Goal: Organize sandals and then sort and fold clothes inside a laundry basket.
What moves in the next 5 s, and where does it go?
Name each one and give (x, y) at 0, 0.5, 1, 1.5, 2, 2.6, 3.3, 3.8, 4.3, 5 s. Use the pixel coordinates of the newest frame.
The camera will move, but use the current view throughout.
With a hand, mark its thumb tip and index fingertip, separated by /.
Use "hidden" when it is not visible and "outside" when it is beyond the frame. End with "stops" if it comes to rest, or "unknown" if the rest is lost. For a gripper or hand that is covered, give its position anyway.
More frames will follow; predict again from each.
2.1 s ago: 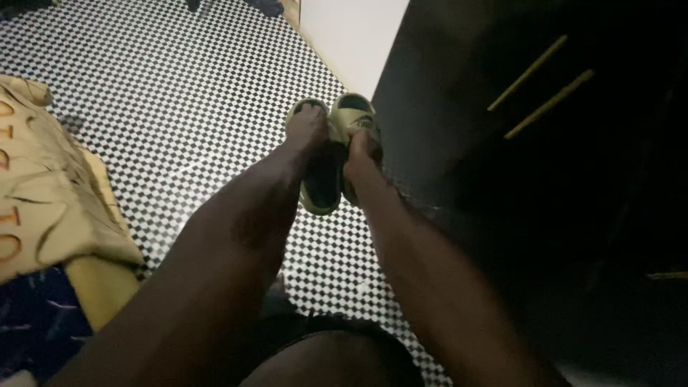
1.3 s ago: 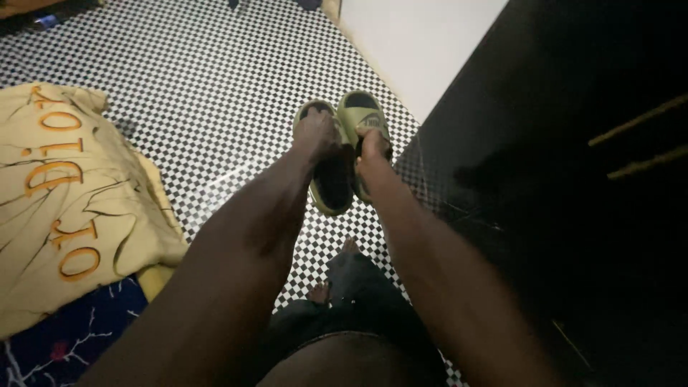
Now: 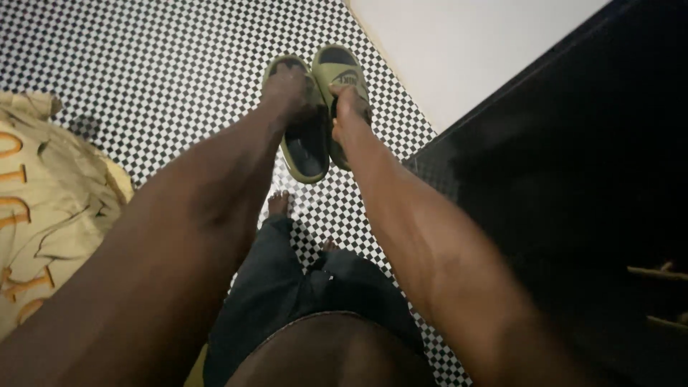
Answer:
olive green slide sandal: (297, 118) (291, 65) (288, 10) (342, 51) (364, 70) (358, 71) (366, 104) (381, 127) (387, 132) (391, 134)
olive green slide sandal: (343, 102) (337, 59) (336, 18) (378, 68) (391, 84) (380, 86) (382, 120) (396, 140) (400, 150) (404, 143)
left hand: (318, 106)/(297, 78) (306, 50)/(298, 29) outside (353, 50)/(354, 38) (380, 79)/(381, 61) (368, 69)/(372, 63) (372, 107)/(382, 95) (396, 120)/(394, 121) (401, 124)/(400, 124) (400, 131)/(407, 122)
right hand: (333, 85)/(341, 91) (326, 37)/(334, 49) outside/(328, 5) (373, 48)/(373, 62) (393, 83)/(389, 91) (380, 80)/(377, 90) (383, 111)/(379, 112) (384, 131)/(379, 132) (365, 174)/(360, 175) (394, 138)/(388, 140)

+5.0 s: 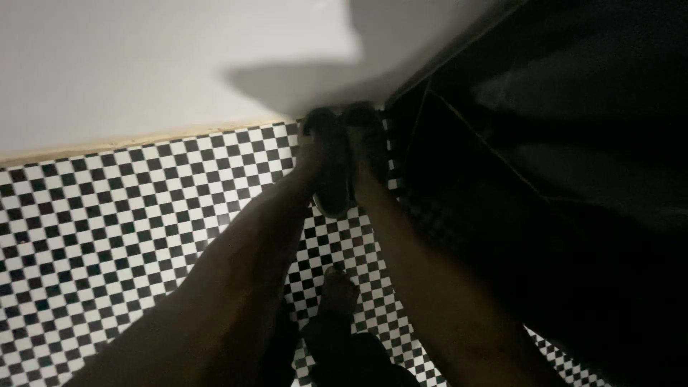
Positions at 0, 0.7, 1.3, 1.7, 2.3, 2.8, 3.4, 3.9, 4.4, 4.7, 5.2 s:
olive green slide sandal: (328, 161) (349, 188) (349, 188) (349, 188) (349, 188) (349, 188) (349, 188) (349, 188) hidden hidden hidden
olive green slide sandal: (367, 153) (386, 178) (386, 178) (386, 178) (386, 178) (386, 178) (386, 178) (386, 178) hidden hidden hidden
left hand: (334, 145)/(322, 124) (338, 198)/(333, 165) unknown
right hand: (355, 175)/(351, 187) (355, 174)/(365, 191) unknown

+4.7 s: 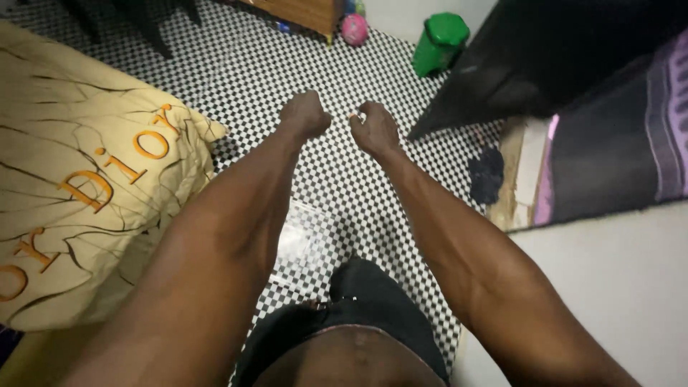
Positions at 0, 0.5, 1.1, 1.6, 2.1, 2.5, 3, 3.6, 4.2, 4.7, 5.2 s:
left hand: (325, 118)/(313, 113) (337, 85)/(321, 80) (307, 32)/(297, 26) outside outside outside outside outside outside outside outside
right hand: (352, 116)/(364, 109) (368, 69)/(376, 63) (341, 29)/(352, 25) outside outside outside outside outside outside outside outside

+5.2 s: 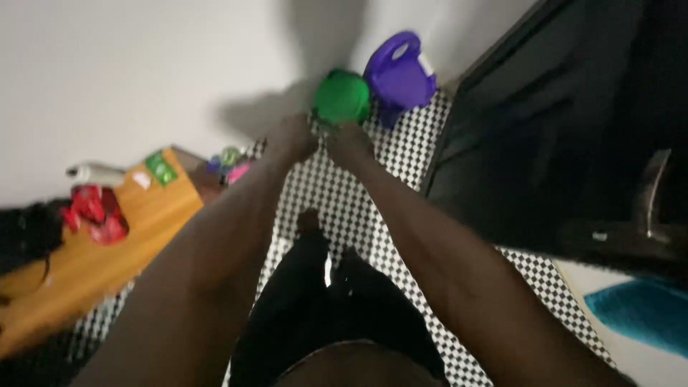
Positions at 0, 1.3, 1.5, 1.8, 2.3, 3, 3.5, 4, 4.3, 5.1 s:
small green lidded trash bin: (341, 101) (341, 101) (341, 101) (341, 101) (339, 106) (343, 109) (343, 103) (348, 99) (349, 99) (359, 97)
left hand: (313, 131)/(305, 121) (341, 82)/(333, 78) (343, 80)/(334, 68) (339, 83)/(331, 67) (331, 93)/(324, 72) (334, 99)/(316, 84) (334, 101)/(322, 104) (345, 99)/(325, 100) (343, 101)/(330, 103) (345, 107)/(331, 107)
right hand: (330, 137)/(341, 129) (355, 98)/(360, 99) (357, 84)/(362, 78) (356, 86)/(361, 80) (350, 100)/(361, 87) (351, 99)/(370, 91) (354, 90)/(365, 77) (359, 84)/(365, 69) (359, 84)/(366, 84) (357, 88)/(367, 66)

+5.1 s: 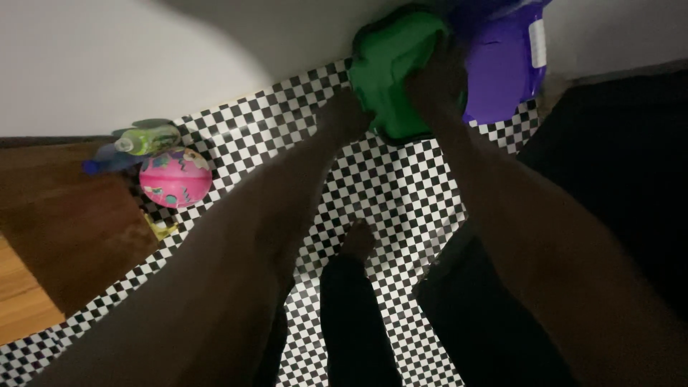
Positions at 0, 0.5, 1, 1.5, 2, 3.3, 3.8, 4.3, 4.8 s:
left hand: (377, 112)/(350, 98) (347, 60)/(317, 51) outside unknown
right hand: (411, 71)/(446, 30) (367, 37)/outside outside unknown

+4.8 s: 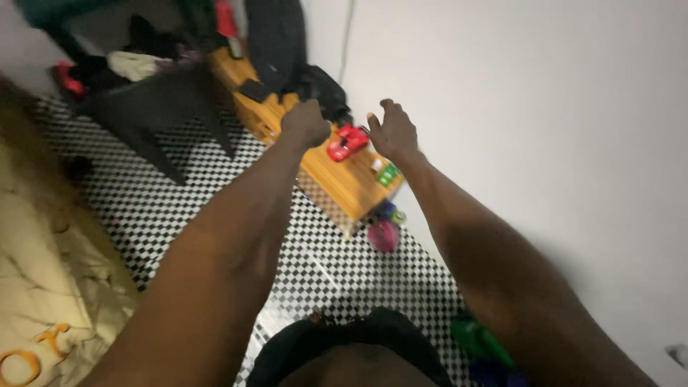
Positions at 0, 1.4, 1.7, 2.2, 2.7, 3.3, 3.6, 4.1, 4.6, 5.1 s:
left hand: (326, 121)/(314, 109) (245, 66)/(231, 64) (210, 54)/(202, 47) (195, 31)/(186, 28) (209, 30)/(204, 29) (240, 17)/(231, 18) (242, 24)/(241, 20) (240, 24)/(236, 27) (236, 36)/(232, 37) (242, 66)/(246, 60)
right hand: (370, 114)/(384, 101) (268, 49)/(276, 38) (239, 41)/(249, 33) (215, 20)/(229, 10) (227, 12)/(241, 9) (249, 2)/outside (257, 2)/(270, 2) (247, 24)/(257, 22) (246, 46)/(258, 38) (250, 65)/(261, 59)

